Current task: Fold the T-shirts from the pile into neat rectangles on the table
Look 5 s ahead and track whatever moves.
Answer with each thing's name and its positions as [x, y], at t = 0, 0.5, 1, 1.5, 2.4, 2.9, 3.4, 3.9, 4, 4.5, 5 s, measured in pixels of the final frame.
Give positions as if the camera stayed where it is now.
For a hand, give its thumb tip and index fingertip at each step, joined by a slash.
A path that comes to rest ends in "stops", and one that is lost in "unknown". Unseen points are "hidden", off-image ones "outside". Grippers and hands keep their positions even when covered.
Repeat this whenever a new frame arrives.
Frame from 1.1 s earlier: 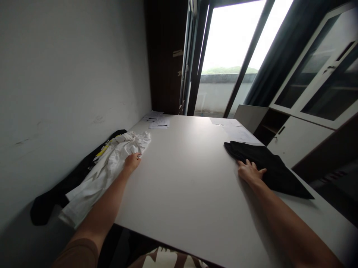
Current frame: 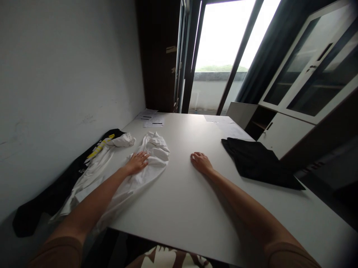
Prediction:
white T-shirt: [137, 176] [153, 185] [164, 184] [165, 183] [166, 184] [166, 187] [166, 186] [171, 188] [172, 188] [183, 181] [177, 169]
left hand: [146, 162]/[150, 156] [171, 172]/[174, 162] [180, 166]/[180, 156] [165, 157]/[164, 155] [168, 156]/[170, 155] [179, 181]/[186, 178] [170, 158]/[172, 159] [173, 183]/[183, 176] [177, 180]/[187, 178] [186, 160]/[186, 158] [153, 150]/[153, 151]
right hand: [193, 159]/[191, 156] [177, 154]/[179, 146] [198, 145]/[197, 147] [189, 148]/[187, 146] [184, 151]/[182, 153] [177, 154]/[180, 149] [188, 145]/[190, 147] [205, 142]/[204, 144] [211, 143]/[210, 145] [221, 147]/[221, 148] [219, 147]/[219, 147]

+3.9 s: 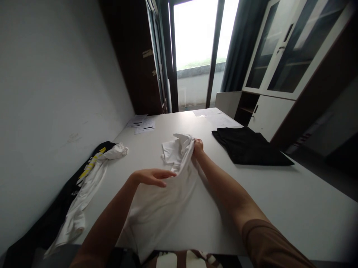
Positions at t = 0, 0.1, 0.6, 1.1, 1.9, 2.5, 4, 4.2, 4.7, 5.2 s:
white T-shirt: [165, 192] [170, 191] [178, 181] [170, 171] [165, 180] [173, 178] [164, 165] [174, 173] [171, 175] [169, 178]
left hand: [165, 187]/[176, 177] [169, 183]/[180, 178] [180, 159]/[180, 157] [147, 156]/[146, 157] unknown
right hand: [196, 138]/[195, 140] [201, 138]/[200, 139] [211, 139]/[212, 140] [209, 140]/[210, 140] [182, 152]/[182, 149] [208, 137]/[206, 141] [200, 145]/[202, 143] [205, 144]/[206, 142] [188, 148]/[190, 148] [188, 150]/[191, 146]

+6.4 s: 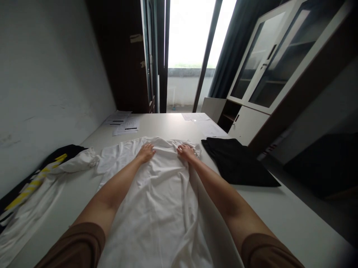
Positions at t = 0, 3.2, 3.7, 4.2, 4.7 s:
white T-shirt: [159, 190] [148, 188] [148, 188] [148, 188] [149, 194]
right hand: [178, 149]/[178, 149] [220, 231]/[232, 243] [225, 241]/[225, 249] [225, 230]/[229, 239] [209, 180]/[209, 184]

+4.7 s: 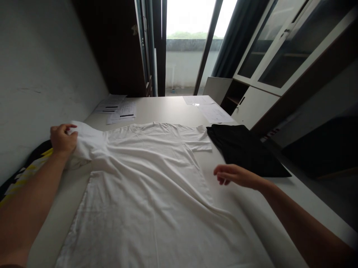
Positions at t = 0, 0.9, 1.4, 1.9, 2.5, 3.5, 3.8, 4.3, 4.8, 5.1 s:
white T-shirt: [151, 185] [154, 179] [159, 177] [157, 181] [153, 179] stops
left hand: [76, 132]/[74, 126] [128, 142]/[122, 136] [135, 135]/[130, 130] [170, 160]/[172, 154] outside/[233, 255] [238, 254]/[236, 248] [239, 241]/[237, 233] [228, 247]/[237, 237] [234, 243]/[231, 237] [226, 244]/[230, 239]
right hand: [217, 174]/[216, 177] [197, 131]/[197, 127] [205, 128]/[209, 123] [205, 131]/[209, 124] [200, 132]/[201, 130] [202, 131]/[201, 127] [204, 129]/[206, 125] [204, 128]/[207, 124] [191, 130]/[191, 123] [195, 122]/[196, 118]

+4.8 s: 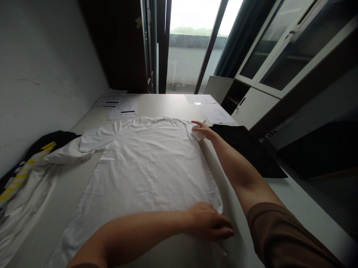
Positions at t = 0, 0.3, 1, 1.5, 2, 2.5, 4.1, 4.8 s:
white T-shirt: [154, 173] [154, 174] [148, 179] [136, 187] [133, 184] [132, 181] [132, 183] [140, 180]
left hand: [232, 239]/[230, 233] [225, 239]/[229, 235] [188, 227]/[203, 226] [156, 246]/[171, 252] [153, 253]/[166, 256] outside [156, 239]/[163, 236] [157, 234]/[163, 234]
right hand: [193, 129]/[193, 122] [197, 121]/[198, 117] [190, 113]/[191, 110] [170, 106]/[170, 105] [151, 107]/[151, 106] [144, 111]/[143, 110] unknown

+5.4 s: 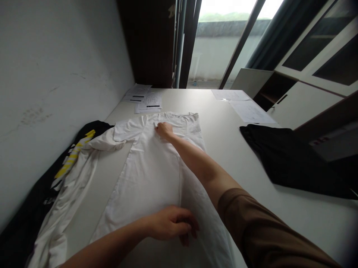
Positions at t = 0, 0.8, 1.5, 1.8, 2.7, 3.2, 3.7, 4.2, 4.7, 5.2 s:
white T-shirt: [165, 175] [165, 173] [166, 172] [167, 171] [167, 172] [165, 172] [164, 171] [172, 173] [173, 172] [176, 177]
left hand: [194, 233]/[197, 234] [196, 229]/[200, 232] [195, 223]/[199, 229] [191, 216]/[196, 223] [189, 212]/[195, 219] [128, 139]/[127, 137] [128, 134]/[124, 131] [168, 138]/[169, 131] [131, 184]/[130, 169] [133, 217]/[137, 204]
right hand: [157, 128]/[159, 129] [173, 122]/[171, 120] [184, 120]/[186, 116] [181, 118]/[183, 117] [175, 125]/[179, 119] [175, 128]/[175, 123] [177, 127]/[174, 125] [177, 119]/[174, 118] [175, 127]/[171, 120] [183, 116]/[178, 114]

